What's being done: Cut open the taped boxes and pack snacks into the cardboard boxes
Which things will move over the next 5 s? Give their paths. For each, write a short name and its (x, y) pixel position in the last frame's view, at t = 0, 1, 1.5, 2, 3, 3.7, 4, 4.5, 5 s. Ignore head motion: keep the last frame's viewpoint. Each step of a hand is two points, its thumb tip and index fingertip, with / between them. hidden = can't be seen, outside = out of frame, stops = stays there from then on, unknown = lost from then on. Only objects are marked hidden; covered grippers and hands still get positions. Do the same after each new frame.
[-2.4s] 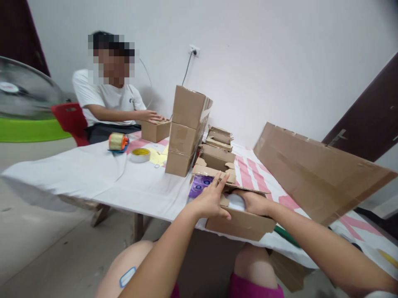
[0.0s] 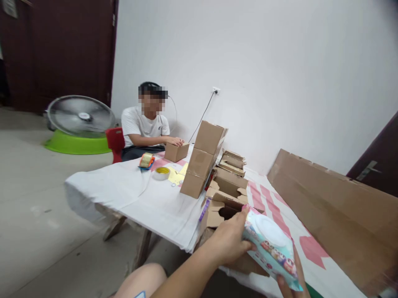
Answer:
pink and teal wet wipes pack: (271, 246) (242, 197) (239, 203) (239, 203) (265, 216) (270, 277) outside (247, 272) (239, 248)
left hand: (253, 249)/(249, 205) (229, 205)/(225, 180) (229, 211)/(223, 187) (231, 210)/(223, 187) (256, 228)/(248, 200) unknown
right hand: (280, 270)/(294, 246) (252, 209)/(256, 194) (245, 215)/(246, 203) (243, 216)/(245, 206) (280, 226)/(279, 210) unknown

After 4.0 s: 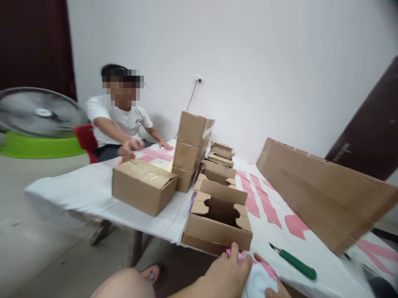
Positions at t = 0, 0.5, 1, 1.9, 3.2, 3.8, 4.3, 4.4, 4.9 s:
pink and teal wet wipes pack: (256, 278) (234, 254) (228, 234) (223, 238) (209, 228) (212, 219) (212, 210) (212, 209) (210, 204)
left hand: (233, 294)/(246, 257) (215, 283)/(228, 232) (212, 249)/(225, 216) (204, 252)/(214, 220) (195, 238)/(202, 209) (200, 225)/(204, 202) (200, 213)/(205, 196) (200, 212)/(205, 195) (199, 206)/(195, 190)

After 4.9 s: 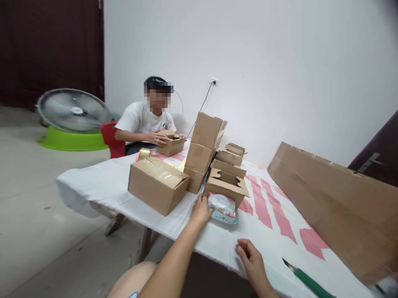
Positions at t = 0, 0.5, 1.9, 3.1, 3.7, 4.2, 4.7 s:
small taped cardboard box: (158, 185) (158, 185) (256, 246) stops
green utility knife: (311, 283) (311, 283) (311, 283) (256, 218) (265, 226) (284, 237) (279, 222)
left hand: (211, 209)/(207, 192) (187, 194)/(177, 176) (233, 209)/(240, 212) (234, 211)/(233, 212) (232, 214)/(236, 214) (232, 214)/(237, 215) (239, 213)/(233, 207)
right hand: (238, 246)/(237, 244) (237, 247)/(237, 244) (274, 275)/(274, 259) (258, 220)/(252, 214) (265, 228)/(266, 228) (281, 238)/(279, 237) (278, 225)/(273, 222)

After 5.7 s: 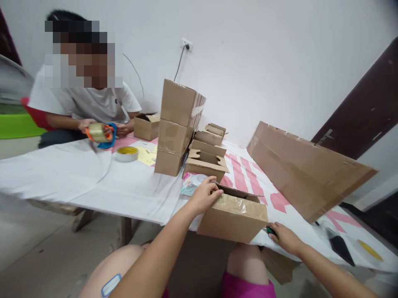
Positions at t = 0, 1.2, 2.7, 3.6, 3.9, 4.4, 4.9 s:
green utility knife: (271, 231) (279, 235) stops
left hand: (221, 190)/(218, 196) (221, 190)/(218, 197) (223, 186)/(217, 198) (220, 224)/(222, 205) stops
right hand: (270, 233)/(266, 229) (244, 203)/(241, 206) (259, 291)/(257, 294) (243, 213)/(239, 209) (240, 201)/(236, 191) (240, 202)/(235, 201) (238, 206)/(234, 202)

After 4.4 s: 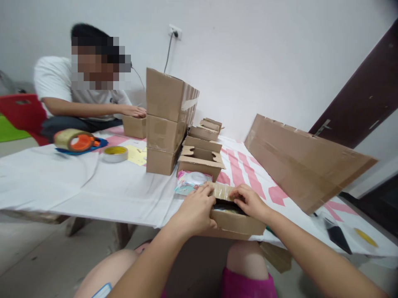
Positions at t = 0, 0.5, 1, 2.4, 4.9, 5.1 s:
small taped cardboard box: (229, 212) (229, 212) (229, 212) (237, 208) (221, 188) (236, 208)
left hand: (215, 225)/(217, 208) (214, 227)/(218, 205) (215, 228)/(217, 204) (208, 224)/(220, 199) (214, 209)/(218, 183) (213, 214)/(218, 179)
right hand: (237, 200)/(231, 199) (235, 203)/(231, 200) (234, 205)/(236, 201) (242, 178)/(240, 176) unknown

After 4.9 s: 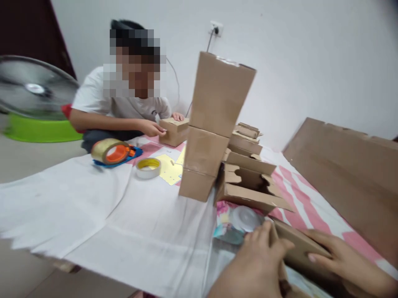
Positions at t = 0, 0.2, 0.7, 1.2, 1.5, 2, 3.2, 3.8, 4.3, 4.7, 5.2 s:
small taped cardboard box: (308, 265) outside outside outside outside outside outside outside outside outside outside
white Super Meal snack pouch: hidden (320, 295) (320, 295) (320, 295) (320, 295) (320, 295) outside outside outside outside (366, 290)
left hand: outside/(293, 245) outside/(296, 240) outside/(293, 244) outside/(286, 237) outside/(284, 241) outside/(283, 248) outside/(316, 287) outside/(319, 284) outside/(317, 276) outside/(315, 272) outside/(287, 246)

